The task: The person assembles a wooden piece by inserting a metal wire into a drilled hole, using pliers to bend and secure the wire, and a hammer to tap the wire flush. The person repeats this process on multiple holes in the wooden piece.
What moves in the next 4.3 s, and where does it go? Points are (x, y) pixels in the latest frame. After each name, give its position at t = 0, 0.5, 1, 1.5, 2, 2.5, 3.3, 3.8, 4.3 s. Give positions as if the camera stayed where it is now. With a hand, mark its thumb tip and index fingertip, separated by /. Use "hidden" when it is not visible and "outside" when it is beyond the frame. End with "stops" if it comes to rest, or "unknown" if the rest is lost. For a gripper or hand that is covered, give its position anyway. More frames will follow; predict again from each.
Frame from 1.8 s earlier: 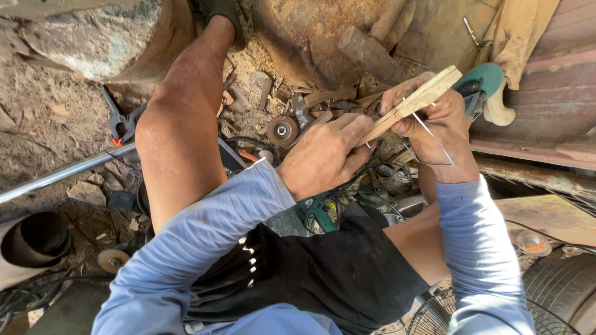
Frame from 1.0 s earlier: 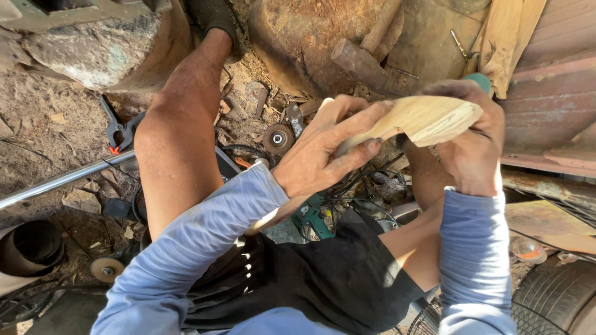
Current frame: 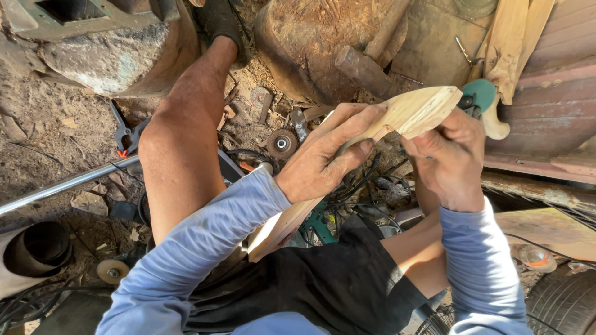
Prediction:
carved wooden piece: (354, 144) (355, 144) (281, 175) (280, 157) (306, 144) (311, 159) (314, 163) (313, 171) (285, 194)
bent metal wire: hidden hidden hidden hidden (394, 66) (403, 62) (412, 101) (390, 108) (391, 70)
blue-handled pliers: hidden hidden (287, 187) (287, 187) (330, 155) (378, 119) (403, 99) (398, 101) (361, 127)
left hand: (368, 147)/(381, 110) (366, 150)/(377, 109) (323, 103)/(324, 90) (301, 95)/(307, 105) (315, 86)/(323, 53) (324, 90)/(339, 50) (336, 104)/(349, 71) (336, 104)/(352, 74) (322, 104)/(308, 45)
right hand: (421, 132)/(408, 114) (416, 135)/(414, 110) (416, 109)/(414, 114) (356, 131)/(355, 127) (257, 211)/(263, 204) (367, 132)/(378, 130) (390, 119)/(398, 98) (393, 116)/(407, 114) (348, 144)/(355, 146)

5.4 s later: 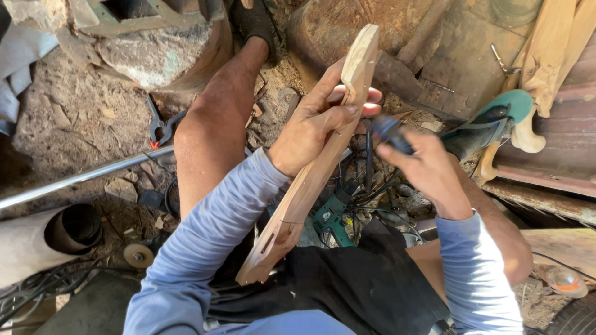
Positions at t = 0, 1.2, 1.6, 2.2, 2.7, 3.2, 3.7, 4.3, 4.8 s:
carved wooden piece: (321, 166) (324, 184) (318, 184) (318, 185) (321, 188) (317, 189) (302, 193) (313, 189) (305, 170)
blue-handled pliers: (389, 132) (403, 107) (396, 107) (406, 106) (409, 102) (395, 101) (412, 106) (400, 105) (387, 138)
left hand: (350, 116)/(357, 56) (375, 133)/(379, 69) (366, 139)/(371, 68) (359, 137)/(363, 70) (371, 140)/(372, 68) (361, 135)/(346, 67) (346, 128)/(352, 76) (350, 139)/(348, 77) (345, 113)/(339, 76)
right hand: (378, 151)/(380, 143) (392, 126)/(406, 119) (390, 124)/(407, 120) (399, 128)/(418, 116) (396, 128)/(416, 114) (387, 122)/(406, 113) (406, 131)/(424, 116) (390, 121)/(408, 112) (384, 157)/(401, 160)

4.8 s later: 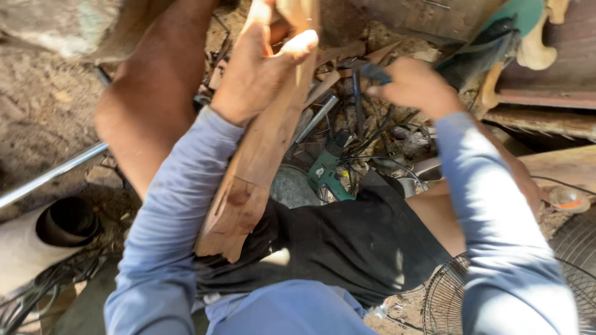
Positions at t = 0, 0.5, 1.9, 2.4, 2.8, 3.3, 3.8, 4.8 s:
carved wooden piece: (275, 126) (274, 83) outside outside outside outside outside outside
blue-handled pliers: (371, 72) (348, 110) stops
green electric drill: (327, 169) (327, 169) (392, 92) (390, 89) (392, 87) (390, 85) (379, 89) (374, 75)
left hand: (312, 45)/outside outside (315, 3)/outside (314, 1)/outside outside outside outside (299, 1)/outside
right hand: (372, 95)/(393, 96) (336, 125)/(346, 103) (373, 138)/(376, 111) (370, 134)/(374, 108) (370, 132)/(373, 109) (368, 130)/(370, 107) (365, 131)/(369, 113) (363, 124)/(364, 106)

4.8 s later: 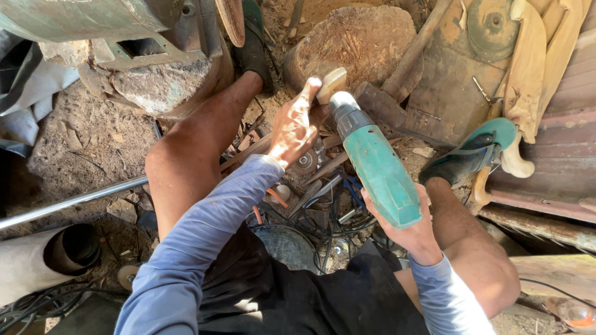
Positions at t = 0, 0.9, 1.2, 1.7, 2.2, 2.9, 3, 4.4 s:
carved wooden piece: (328, 88) (343, 92) (342, 94) (341, 94) (319, 74) (344, 125) (329, 158) (325, 143)
green electric drill: (374, 163) (387, 164) (384, 167) (381, 170) (392, 177) (443, 119) (428, 124) (407, 123)
left hand: (326, 110)/(322, 88) (337, 111)/(334, 88) (329, 114)/(335, 86) (326, 112)/(336, 88) (323, 90)/(320, 90) (347, 141)/(341, 110) (341, 133)/(332, 97) (335, 119)/(327, 89)
right hand: (365, 199)/(367, 184) (369, 196)/(373, 182) (370, 199)/(374, 185) (369, 202)/(372, 190) (383, 204)/(387, 180) (431, 157)/(459, 125) (425, 157)/(447, 124) (364, 158)/(361, 165)

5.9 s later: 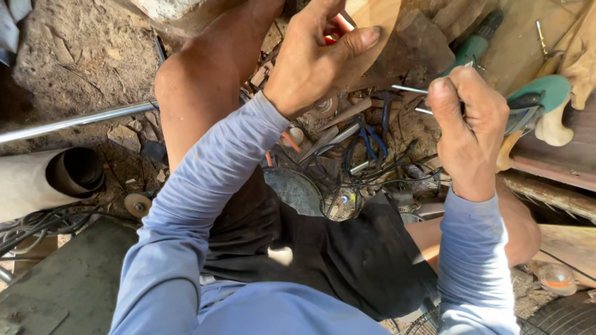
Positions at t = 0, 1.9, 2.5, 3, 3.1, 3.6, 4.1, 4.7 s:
carved wooden piece: (368, 51) (445, 30) (442, 17) (443, 33) (453, 36) (441, 67) (388, 106) (396, 127)
bent metal wire: (419, 91) hidden (463, 32) (452, 46) (459, 49) (462, 106) (399, 113) hidden
left hand: (379, 30)/(371, 4) (455, 14)/outside (435, 44)/outside (425, 54)/(443, 18) (427, 64)/(444, 26) (413, 91)/(429, 53) (384, 133)/(382, 95) (390, 160)/(391, 129)
right hand: (440, 76)/(440, 103) (485, 38)/(485, 48) (460, 44)/(474, 48) (461, 55)/(462, 60) (457, 60)/(466, 64) (467, 83)/(451, 112) (391, 120)/(387, 135) (395, 136)/(394, 149)

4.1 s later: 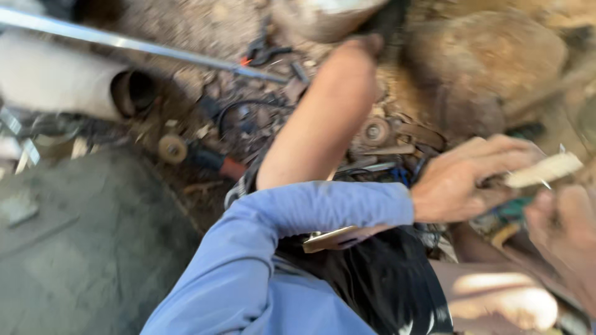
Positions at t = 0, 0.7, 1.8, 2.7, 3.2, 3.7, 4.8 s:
carved wooden piece: (531, 175) (528, 194) (551, 230) (538, 254) (533, 244) (519, 121) (547, 73)
bent metal wire: (546, 184) hidden hidden hidden hidden hidden (498, 72)
left hand: (511, 195)/(533, 164) (504, 219)/(524, 194) (527, 242)/(563, 221) (509, 259)/(557, 231) (509, 249)/(550, 223) (542, 75)/(540, 99) (550, 39)/(558, 38)
right hand: (535, 187)/(521, 198) (528, 202)/(512, 212) (541, 239)/(551, 242) (569, 271)/(532, 282) (545, 249)/(544, 230) outside (406, 179)/(418, 179)

